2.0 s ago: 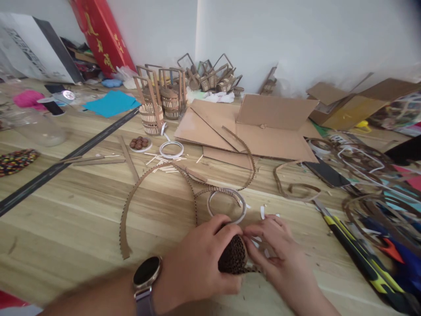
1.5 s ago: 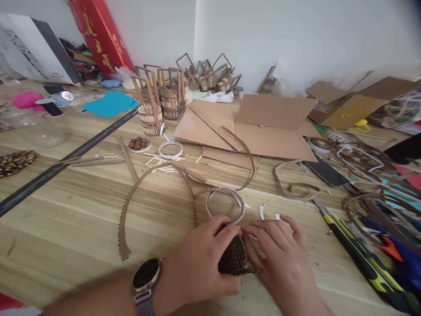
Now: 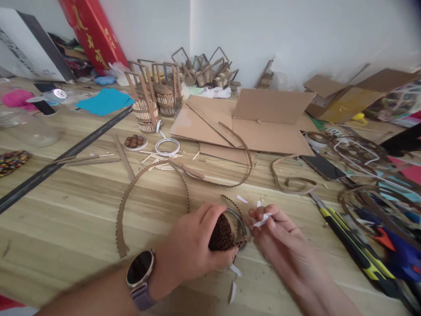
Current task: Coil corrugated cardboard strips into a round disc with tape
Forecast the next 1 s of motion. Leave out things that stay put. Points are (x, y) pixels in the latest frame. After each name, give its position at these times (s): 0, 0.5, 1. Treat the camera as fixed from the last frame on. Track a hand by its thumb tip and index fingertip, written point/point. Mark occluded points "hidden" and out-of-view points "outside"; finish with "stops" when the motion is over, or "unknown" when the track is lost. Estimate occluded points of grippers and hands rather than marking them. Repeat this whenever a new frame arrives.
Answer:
coiled corrugated cardboard disc: (222, 233) (229, 248) (230, 249)
small white piece of tape: (262, 220) (257, 245) (249, 246)
left hand: (232, 246)/(226, 210) (242, 271)/(238, 221) (241, 273)/(240, 229)
right hand: (267, 220)/(264, 216) (265, 243)/(261, 240) (252, 244)/(251, 241)

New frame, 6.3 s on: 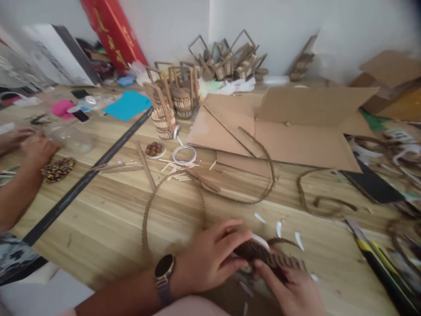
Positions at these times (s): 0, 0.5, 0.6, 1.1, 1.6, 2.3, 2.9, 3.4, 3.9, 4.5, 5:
coiled corrugated cardboard disc: (250, 251) (246, 265) (246, 268) (240, 266) (234, 253) (232, 246) (233, 249) (233, 247) (233, 249) (232, 246) (234, 251)
small white piece of tape: (260, 241) (256, 259) (257, 261) (253, 260) (246, 248) (240, 238) (242, 241) (241, 239) (242, 240) (240, 237) (244, 242)
left hand: (245, 264)/(253, 234) (242, 281)/(255, 243) (243, 285)/(256, 246) (254, 293)/(254, 250) (247, 274)/(246, 238) (232, 252)/(240, 229) (234, 258)/(243, 234) (232, 255)/(241, 231) (233, 256)/(242, 233) (228, 250)/(239, 228) (229, 255)/(242, 234)

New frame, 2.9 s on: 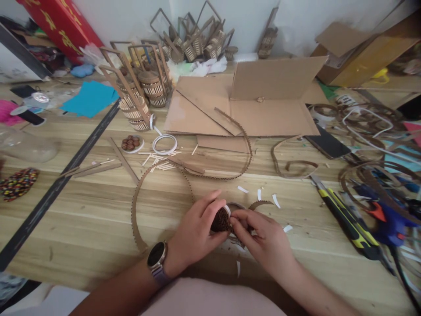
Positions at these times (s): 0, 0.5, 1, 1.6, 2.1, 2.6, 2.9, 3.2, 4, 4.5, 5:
coiled corrugated cardboard disc: (220, 219) (220, 218) (221, 220) (220, 217) (222, 221) (226, 228) (223, 226) (222, 225) (219, 220) (215, 214) (224, 226)
small white piece of tape: (227, 211) (227, 210) (228, 210) (226, 209) (229, 212) (261, 199) (276, 184) hidden hidden hidden hidden
left hand: (223, 227)/(227, 204) (220, 225)/(226, 203) (222, 226)/(226, 204) (217, 222)/(224, 201) (219, 226)/(227, 205) (224, 236)/(232, 204) (225, 236)/(230, 201) (224, 235)/(228, 201) (228, 233)/(223, 199) (221, 225)/(217, 194) (232, 238)/(232, 209)
right hand: (233, 217)/(229, 222) (233, 216)/(229, 221) (234, 219)/(230, 221) (234, 219)/(230, 222) (240, 218)/(237, 227) (265, 197)/(264, 202) (286, 188)/(287, 193) (287, 186)/(279, 184) (283, 196)/(277, 194) (243, 234)/(242, 235) (246, 226)/(239, 233)

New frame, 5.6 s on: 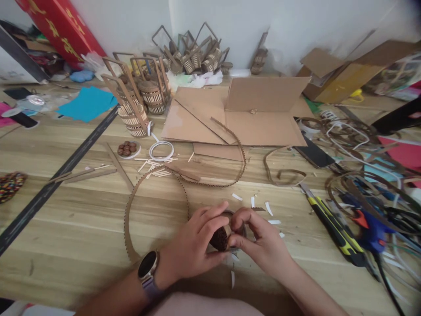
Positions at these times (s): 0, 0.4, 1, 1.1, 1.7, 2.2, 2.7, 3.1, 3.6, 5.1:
coiled corrugated cardboard disc: (220, 238) (218, 230) (215, 230) (218, 233) (195, 227) (213, 249) (213, 227) (219, 230) (215, 234) (213, 224)
long bent cardboard strip: (267, 171) (267, 171) (271, 174) (271, 178) (251, 199) (250, 213) (265, 211) (270, 209) (271, 210) (263, 204)
left hand: (228, 250)/(230, 222) (227, 246)/(225, 210) (216, 252)/(220, 208) (219, 257)/(222, 211) (192, 258)/(208, 200) (217, 299)/(233, 224) (214, 236)/(229, 212) (223, 232)/(231, 222) (224, 239)/(233, 226) (227, 238)/(217, 209)
right hand: (225, 232)/(236, 233) (226, 231)/(236, 234) (272, 184)/(271, 179) (275, 184)/(271, 183) (258, 200)/(249, 198) (257, 216)/(244, 193) (250, 217)/(235, 203) (237, 235)/(230, 228) (230, 238)/(224, 231) (232, 235)/(221, 226)

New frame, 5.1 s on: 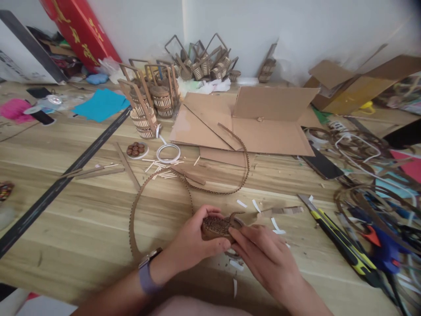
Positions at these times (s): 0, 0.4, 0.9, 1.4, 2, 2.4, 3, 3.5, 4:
coiled corrugated cardboard disc: (218, 229) (217, 233) (218, 242) (218, 233) (221, 240) (221, 234) (224, 235) (224, 244) (219, 235)
long bent cardboard strip: (270, 212) (261, 208) (245, 207) (267, 215) (260, 216) (268, 213) (279, 221) (268, 213) (274, 211)
left hand: (231, 245)/(221, 214) (228, 253)/(220, 212) (215, 267)/(224, 216) (227, 264)/(221, 208) (217, 267)/(226, 212) (226, 268)/(224, 209) (231, 268)/(225, 206) (219, 275)/(229, 212) (230, 258)/(223, 214)
right hand: (237, 242)/(226, 232) (238, 246)/(226, 230) (244, 244)/(230, 232) (241, 247)/(228, 237) (248, 241)/(233, 233) (247, 245)/(232, 236) (249, 239)/(234, 231) (252, 236)/(238, 229) (254, 251)/(230, 235)

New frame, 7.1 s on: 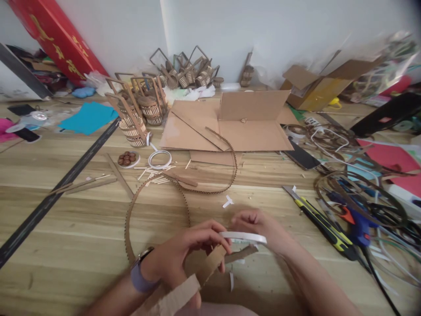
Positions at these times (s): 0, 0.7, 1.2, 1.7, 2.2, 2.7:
coiled corrugated cardboard disc: (209, 265) (211, 252) (215, 243) (216, 243) (223, 251) (227, 251)
white tape roll: (243, 238) (230, 216) (214, 202) (211, 204) (214, 206) (215, 207)
long bent cardboard strip: (179, 296) (186, 285) (229, 282) (240, 284) (247, 294) (251, 291)
left hand: outside/(232, 257) (218, 315)/(230, 242) (223, 276)/(223, 223) (229, 276)/(225, 222) (235, 290)/(229, 227) (236, 289)/(232, 226)
right hand: (232, 219)/(240, 233) (242, 215)/(234, 212) (246, 217)/(237, 212) (233, 216)/(225, 212) (233, 212)/(232, 216) (234, 210)/(234, 215)

